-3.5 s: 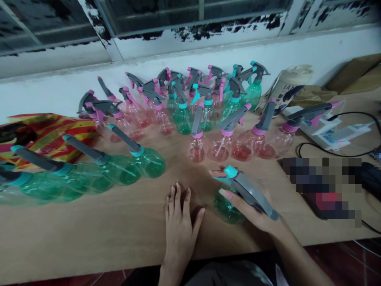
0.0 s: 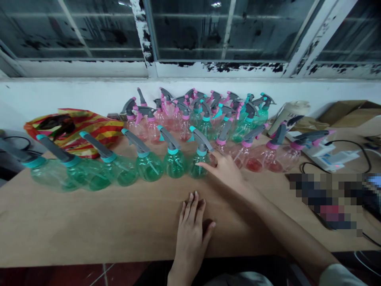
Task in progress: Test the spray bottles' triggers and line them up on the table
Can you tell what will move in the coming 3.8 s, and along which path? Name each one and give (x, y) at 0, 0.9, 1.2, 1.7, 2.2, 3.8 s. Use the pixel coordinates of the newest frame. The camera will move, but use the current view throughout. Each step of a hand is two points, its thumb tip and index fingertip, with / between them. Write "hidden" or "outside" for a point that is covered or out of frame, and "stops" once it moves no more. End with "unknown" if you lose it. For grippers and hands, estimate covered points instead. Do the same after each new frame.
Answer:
pink spray bottle: (220, 147) (220, 147) (217, 150) (229, 128) (262, 178) (261, 209)
left hand: (210, 220)/(205, 200) (206, 217)/(203, 198) (205, 217)/(203, 198) (206, 216)/(203, 198) (214, 215)/(210, 194) (232, 227)/(225, 195)
right hand: (198, 163)/(204, 154) (221, 144)/(227, 140) (213, 139)/(221, 136) (226, 116)/(228, 112) (274, 174)/(270, 164) (259, 200)/(250, 193)

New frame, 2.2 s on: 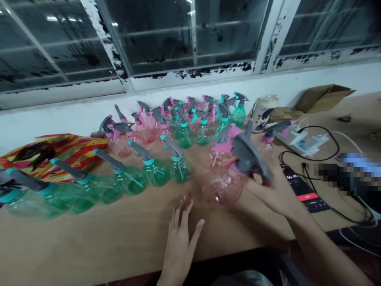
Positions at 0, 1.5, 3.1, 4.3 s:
pink spray bottle: (227, 180) (235, 209) (230, 207) (230, 205)
left hand: (196, 221)/(191, 200) (217, 230)/(207, 199) stops
right hand: (233, 175)/(227, 167) (230, 201)/(222, 196) (222, 199)/(215, 189) (222, 198)/(214, 183)

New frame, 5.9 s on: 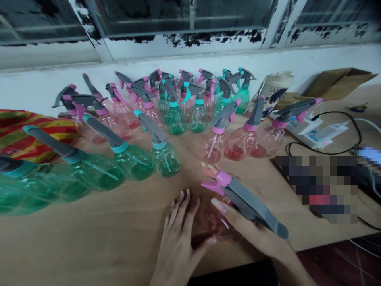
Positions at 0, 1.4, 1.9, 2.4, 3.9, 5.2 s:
pink spray bottle: hidden (224, 211) (223, 213) (226, 213) (197, 158) (193, 148)
left hand: (208, 233)/(198, 199) (209, 235)/(198, 201) (209, 235)/(198, 200) (208, 235)/(199, 201) (209, 236)/(198, 203) (200, 230)/(196, 202)

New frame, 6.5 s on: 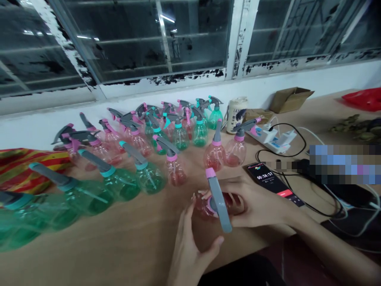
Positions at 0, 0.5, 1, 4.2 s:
left hand: (209, 233)/(193, 201) (219, 227)/(197, 200) (214, 236)/(195, 204) (199, 235)/(192, 209)
right hand: (220, 218)/(204, 206) (213, 214)/(216, 194) (210, 195)/(208, 192) (203, 193)/(203, 194)

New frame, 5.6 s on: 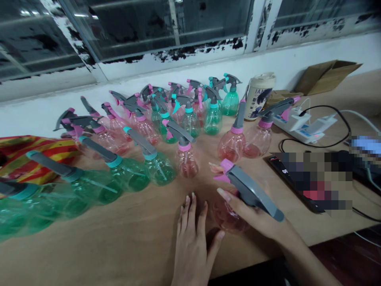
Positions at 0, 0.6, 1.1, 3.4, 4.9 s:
pink spray bottle: (232, 207) (234, 210) (233, 208) (234, 207) (214, 151)
right hand: (221, 194)/(221, 188) (222, 195)/(220, 189) (221, 195)/(221, 192) (227, 224)/(236, 180) (213, 156)/(219, 139)

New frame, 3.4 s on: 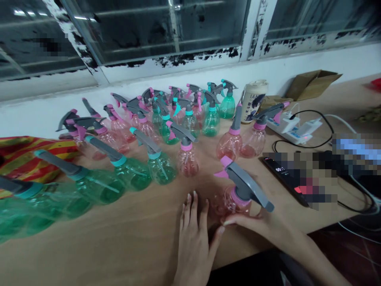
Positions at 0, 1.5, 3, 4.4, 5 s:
pink spray bottle: (233, 200) (213, 151) stops
pink spray bottle: (230, 141) (230, 141) (244, 136) (236, 227) (247, 209)
left hand: (216, 225)/(208, 201) (215, 225)/(208, 202) (211, 222)/(207, 199) (236, 239)/(212, 204) (208, 226)/(206, 202)
right hand: (227, 217)/(235, 176) (213, 155)/(218, 140) (239, 130)/(245, 128) (220, 222)/(212, 181) (235, 199)/(217, 194)

